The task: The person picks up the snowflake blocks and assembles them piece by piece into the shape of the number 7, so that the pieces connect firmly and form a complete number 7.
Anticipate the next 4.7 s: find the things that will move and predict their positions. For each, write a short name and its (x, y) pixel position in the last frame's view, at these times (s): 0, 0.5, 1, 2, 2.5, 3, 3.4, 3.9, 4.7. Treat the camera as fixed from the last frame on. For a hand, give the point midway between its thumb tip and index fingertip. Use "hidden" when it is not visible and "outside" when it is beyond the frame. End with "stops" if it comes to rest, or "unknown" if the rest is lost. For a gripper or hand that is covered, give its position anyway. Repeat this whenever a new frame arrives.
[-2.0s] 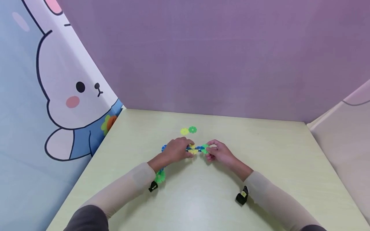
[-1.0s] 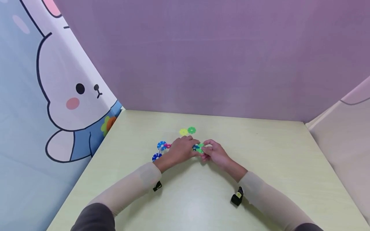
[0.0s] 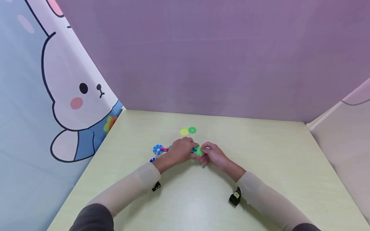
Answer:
chain of linked multicolored snowflake blocks: (165, 150) (159, 147) (153, 150) (156, 149) (158, 149) stops
green snowflake block: hidden hidden (190, 145) (195, 145) (199, 142) (201, 144) (201, 145) (200, 147) (197, 147)
left hand: (198, 153) (191, 149) (185, 150) (189, 150) (190, 149) (191, 148) (192, 147) (192, 149) (190, 150)
right hand: (200, 150) (198, 144) (195, 141) (193, 146) (199, 145) (201, 147) (200, 148) (199, 150) (196, 150)

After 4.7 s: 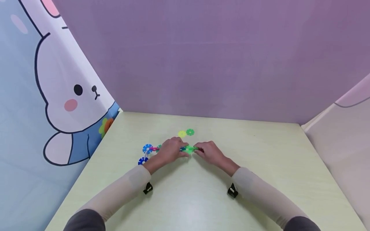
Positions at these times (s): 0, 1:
right hand: (193, 152) (193, 143)

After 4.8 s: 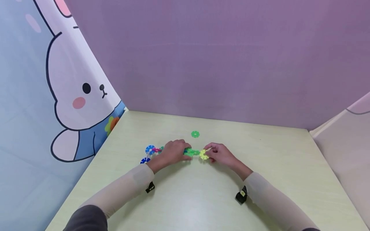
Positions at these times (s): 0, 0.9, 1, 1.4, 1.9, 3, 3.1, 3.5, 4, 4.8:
chain of linked multicolored snowflake blocks: (158, 150) (162, 150) (162, 150) (162, 147) (166, 146) (161, 147) (160, 147) (157, 147) stops
yellow snowflake block: (204, 155) (204, 153) (204, 153) (203, 152) (204, 150) (199, 151) (198, 151) stops
left hand: (190, 155) (193, 155) (193, 155) (192, 152) (198, 150) (199, 152) (198, 152) (195, 153) stops
right hand: (203, 153) (203, 151) (202, 151) (201, 149) (203, 148) (200, 147) (201, 145) (202, 137) (197, 132) (195, 134)

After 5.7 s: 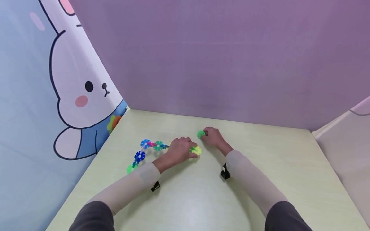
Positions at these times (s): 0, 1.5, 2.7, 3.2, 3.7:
chain of linked multicolored snowflake blocks: (158, 146) (161, 146) (165, 143) (167, 142) (191, 138)
green snowflake block: (193, 150) (195, 149) (198, 149) (200, 149) (208, 147)
yellow snowflake block: (197, 150) (200, 150) (203, 150) (206, 151) (214, 150)
green snowflake block: (201, 134) (208, 150) (210, 150) (213, 152) (222, 151)
left hand: (196, 152) (199, 152) (203, 152) (205, 152) (192, 134)
right hand: (201, 135) (207, 153) (208, 154) (210, 155) (218, 156)

